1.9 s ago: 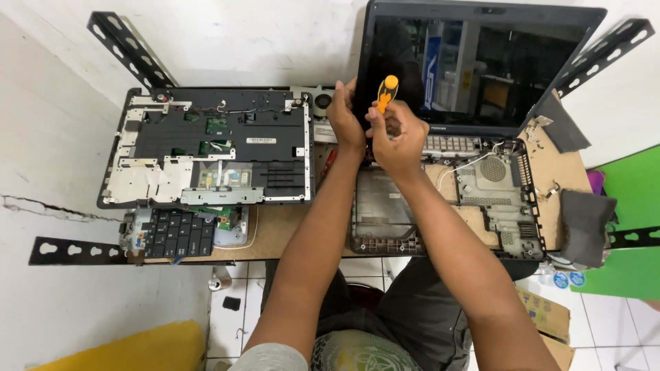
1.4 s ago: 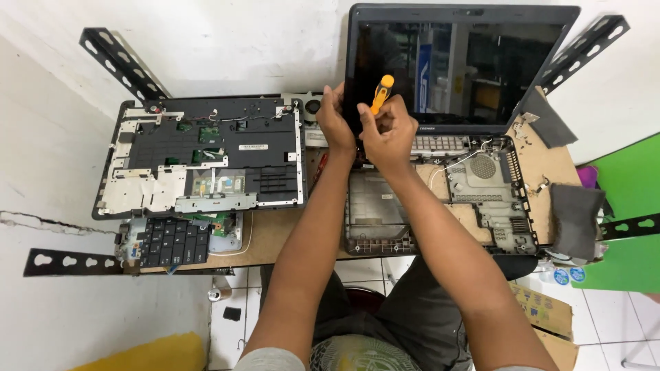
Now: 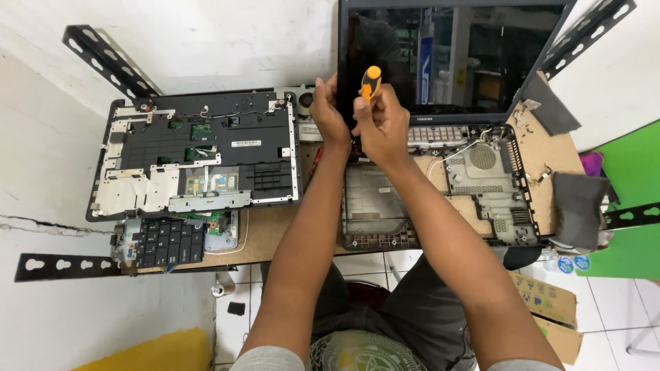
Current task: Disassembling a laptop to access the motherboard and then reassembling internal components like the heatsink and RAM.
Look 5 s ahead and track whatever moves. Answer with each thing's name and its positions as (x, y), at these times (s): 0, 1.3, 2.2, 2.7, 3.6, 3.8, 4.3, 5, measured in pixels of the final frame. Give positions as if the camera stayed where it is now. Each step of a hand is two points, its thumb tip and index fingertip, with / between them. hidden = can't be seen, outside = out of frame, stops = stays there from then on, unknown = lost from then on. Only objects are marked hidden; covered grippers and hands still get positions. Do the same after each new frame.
orange-handled screwdriver: (368, 91) (374, 85) (374, 88) (375, 89) (368, 103) (386, 97) (364, 92) (295, 145)
open laptop chassis with screen: (438, 125) (438, 125) (438, 125) (438, 125) (429, 134) (431, 136) (431, 137) (426, 132)
left hand: (317, 79)/(342, 67) (317, 81)/(341, 68) (318, 84)/(339, 71) (316, 81)/(340, 68) (320, 85)/(334, 74) (331, 88)/(328, 70) (338, 90)/(338, 70) (355, 218)/(350, 184)
right hand: (360, 99)/(358, 99) (362, 94)/(368, 109) (361, 91)/(369, 111) (363, 93)/(371, 111) (355, 108)/(367, 115) (371, 100)/(384, 104) (348, 106)/(350, 107) (298, 163)/(299, 150)

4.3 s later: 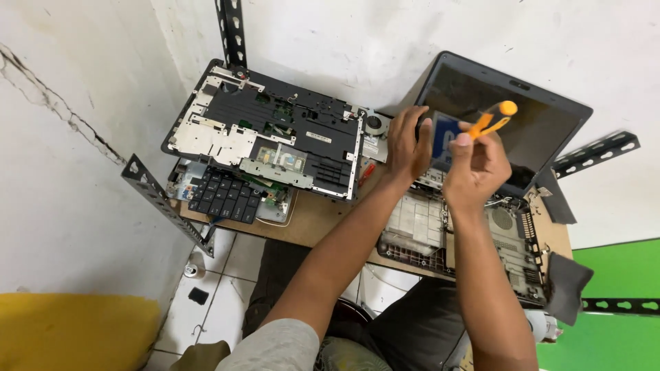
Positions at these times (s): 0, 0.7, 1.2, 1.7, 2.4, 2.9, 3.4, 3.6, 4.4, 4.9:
orange-handled screwdriver: (481, 127) (395, 150) (418, 168) (412, 168) (370, 162) (399, 155) (408, 163) (406, 162) (553, 192) (507, 201)
black laptop palmrest cover: (273, 129) (273, 129) (273, 129) (276, 127) (280, 127) (290, 108) (299, 128) (299, 123) (287, 126) (287, 126)
left hand: (426, 121)/(428, 107) (427, 224)/(429, 195) (311, 92)/(304, 137) (251, 94)/(229, 87) (227, 95)/(194, 81) (213, 72)/(186, 63) (243, 96)/(212, 89) (240, 89)/(215, 83) (370, 124)/(375, 114) (473, 202)/(476, 198)
right hand: (465, 133)/(459, 135) (391, 164)/(394, 154) (414, 182)/(420, 162) (403, 178)/(399, 160) (355, 174)/(362, 160) (380, 163)/(386, 147) (393, 173)/(389, 159) (394, 173)/(388, 158) (531, 197)/(532, 193) (502, 213)/(505, 207)

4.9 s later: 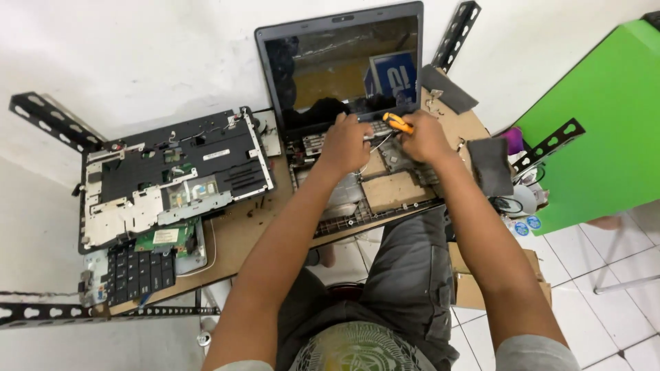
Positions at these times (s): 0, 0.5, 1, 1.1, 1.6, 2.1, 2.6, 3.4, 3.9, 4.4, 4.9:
orange-handled screwdriver: (400, 124) (400, 123) (399, 123) (399, 124) (398, 126) (398, 128) (397, 121) (385, 118) (276, 145) (284, 124) (309, 106)
black laptop palmrest cover: (173, 175) (173, 175) (173, 175) (173, 175) (173, 175) (173, 175) (182, 166) (188, 165) (191, 165) (196, 155) (201, 121)
left hand: (367, 145)/(368, 139) (369, 144)/(367, 143) (369, 135)/(374, 134) (370, 134)/(375, 133) (377, 139)/(376, 131) (346, 125)/(348, 126) (147, 142)/(129, 145) (104, 194)/(64, 198) (109, 198)/(86, 207) (104, 193)/(71, 195) outside/(46, 170)
right hand: (402, 137)/(402, 130) (403, 132)/(403, 128) (399, 127)/(398, 123) (400, 128)/(398, 125) (402, 130)/(397, 124) (403, 133)/(397, 128) (398, 127)/(396, 113) (386, 125)/(382, 113) (275, 158)/(280, 161) (263, 141)/(268, 122) (295, 119)/(299, 112)

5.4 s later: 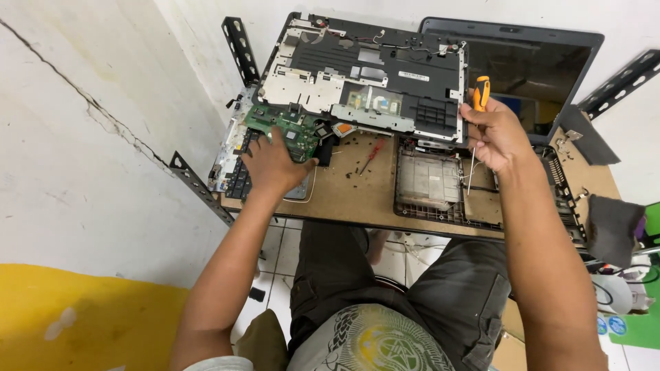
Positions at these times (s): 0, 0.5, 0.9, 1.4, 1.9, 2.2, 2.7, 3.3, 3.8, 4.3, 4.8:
orange-handled screwdriver: (481, 103) (477, 107) (481, 106) (468, 105) (421, 104) (401, 103) (395, 105) (400, 113) (408, 120) (388, 114) (335, 123)
black laptop palmrest cover: (366, 78) (369, 87) (372, 85) (359, 89) (320, 104) (306, 107) (305, 110) (314, 102) (317, 94) (314, 92) (315, 97)
green motherboard: (287, 127) (289, 128) (283, 125) (284, 152) (314, 181) (344, 196) (336, 190) (308, 173) (291, 168) (279, 168) (278, 169)
left hand: (317, 162)/(275, 131) (313, 167)/(270, 125) (303, 164)/(263, 126) (296, 203)/(259, 171) (317, 237)/(291, 206) (338, 260)/(313, 230) (331, 248)/(306, 225) (310, 232)/(282, 216) (298, 228)/(266, 215) (291, 223)/(260, 212) (290, 223)/(259, 214)
right hand: (461, 109)/(462, 97) (459, 113)/(460, 102) (462, 110)/(464, 101) (450, 111)/(452, 104) (406, 112)/(408, 104) (388, 110)/(389, 104) (382, 112)/(382, 105) (388, 106)/(391, 112) (405, 103)/(402, 115) (371, 114)/(368, 98) (334, 135)/(333, 137)

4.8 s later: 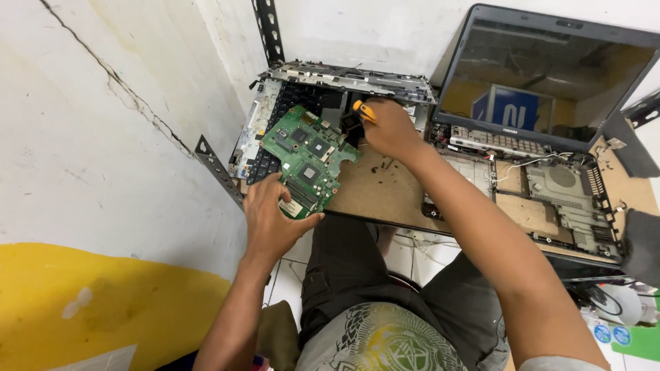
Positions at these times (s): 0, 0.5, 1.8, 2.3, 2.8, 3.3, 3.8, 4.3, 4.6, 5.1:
orange-handled screwdriver: (367, 112) (350, 125) (406, 139) (384, 149) (401, 135) (589, 119) (628, 147) outside (650, 130) (602, 133)
green motherboard: (308, 159) (307, 162) (312, 159) (317, 158) (315, 159) (406, 170) (493, 171) (536, 181) (530, 187) (531, 185)
copper and silver heatsink: hidden hidden (392, 180) (392, 184) (403, 178) (549, 174) (588, 192) (617, 171) (603, 175) (558, 178)
left hand: (318, 216)/(287, 204) (319, 218)/(288, 208) (322, 219)/(290, 212) (327, 218)/(297, 209) (327, 218)/(292, 211) (398, 229)/(362, 206) (472, 217)/(455, 188) (513, 221)/(497, 188) (502, 223)/(494, 193) (546, 188)/(532, 162)
right hand: (365, 125)/(364, 127) (356, 143)/(346, 127) (400, 153)/(396, 146) (384, 166)/(389, 151) (392, 154)/(390, 138) (551, 138)/(556, 118) (605, 158)/(610, 157) (623, 130)/(633, 121) (610, 132)/(624, 140) (580, 143)/(586, 141)

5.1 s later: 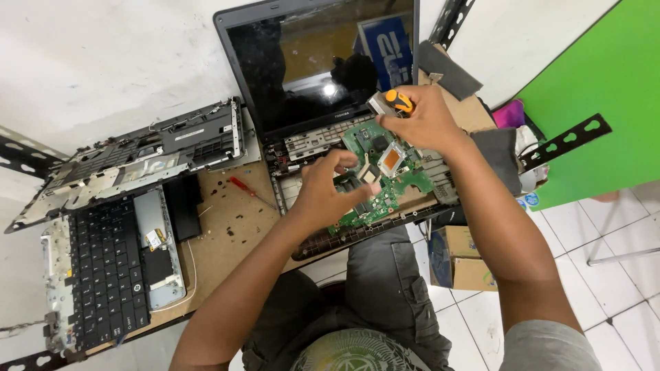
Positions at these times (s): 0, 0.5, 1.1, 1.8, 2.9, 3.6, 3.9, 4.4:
orange-handled screwdriver: (401, 102) (426, 93) (426, 116) (433, 107) (428, 111) stops
copper and silver heatsink: (391, 159) (355, 141) (333, 135) (325, 139) (335, 136) (341, 139) (345, 143) (349, 138)
dark gray cloth: (500, 157) (500, 157) (500, 157) (500, 157) (493, 144) (488, 148) (492, 151) (438, 133)
left hand: (375, 191)/(355, 163) (330, 150)/(336, 145) (301, 141)/(313, 134) (289, 135)/(305, 136) (302, 133)/(315, 130) (306, 133)/(320, 130) (313, 140)/(324, 136) (328, 158)/(336, 146)
right hand: (388, 120)/(391, 118) (403, 110)/(405, 98) (417, 129)/(416, 126) (439, 117)/(443, 108) (483, 167)/(482, 147) (493, 181)/(493, 164) (502, 168)/(501, 154) (444, 155)/(447, 139)

